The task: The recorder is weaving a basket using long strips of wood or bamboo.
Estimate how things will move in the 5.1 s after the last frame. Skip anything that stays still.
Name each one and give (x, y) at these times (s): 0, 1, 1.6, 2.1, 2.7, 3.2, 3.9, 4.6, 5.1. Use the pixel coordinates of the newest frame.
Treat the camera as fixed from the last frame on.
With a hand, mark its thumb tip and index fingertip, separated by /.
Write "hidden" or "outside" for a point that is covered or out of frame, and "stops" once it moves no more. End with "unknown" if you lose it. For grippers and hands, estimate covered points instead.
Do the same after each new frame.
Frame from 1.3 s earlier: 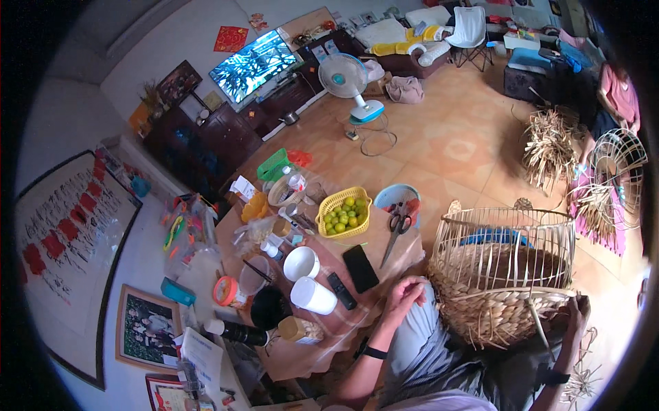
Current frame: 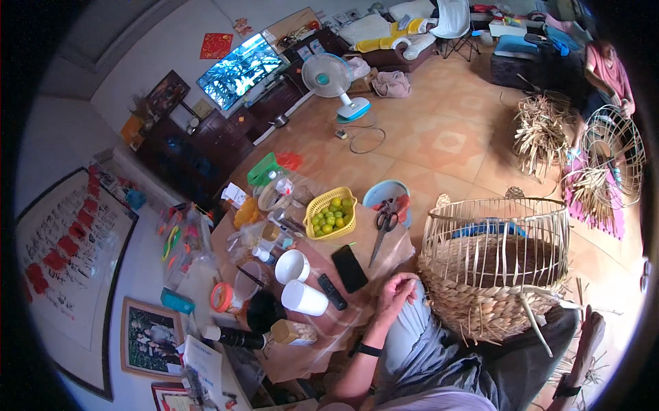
thick pale weaving strip: (535, 324) (519, 296) (492, 345) (481, 352) (486, 343) (451, 348) (510, 268) (501, 265) (506, 263)
long flat weaving strip: (561, 301) (555, 357) (544, 360) (544, 360) (535, 314) (541, 306) (562, 314) stops
left hand: (409, 282)/(412, 279) (513, 283)/(510, 275) (519, 276)/(501, 283) (508, 284)/(486, 292) (467, 263)/(474, 254) (476, 279)/(487, 268) (483, 302)/(497, 282) (479, 304)/(494, 276) (481, 303)/(497, 275)
right hand: (584, 307)/(583, 318) (520, 302)/(526, 301) (508, 306)/(506, 316) (496, 317)/(497, 329) (532, 321)/(536, 313) (473, 330)/(474, 317) (538, 246)/(529, 250) (507, 253)/(506, 250) (508, 253)/(508, 252)

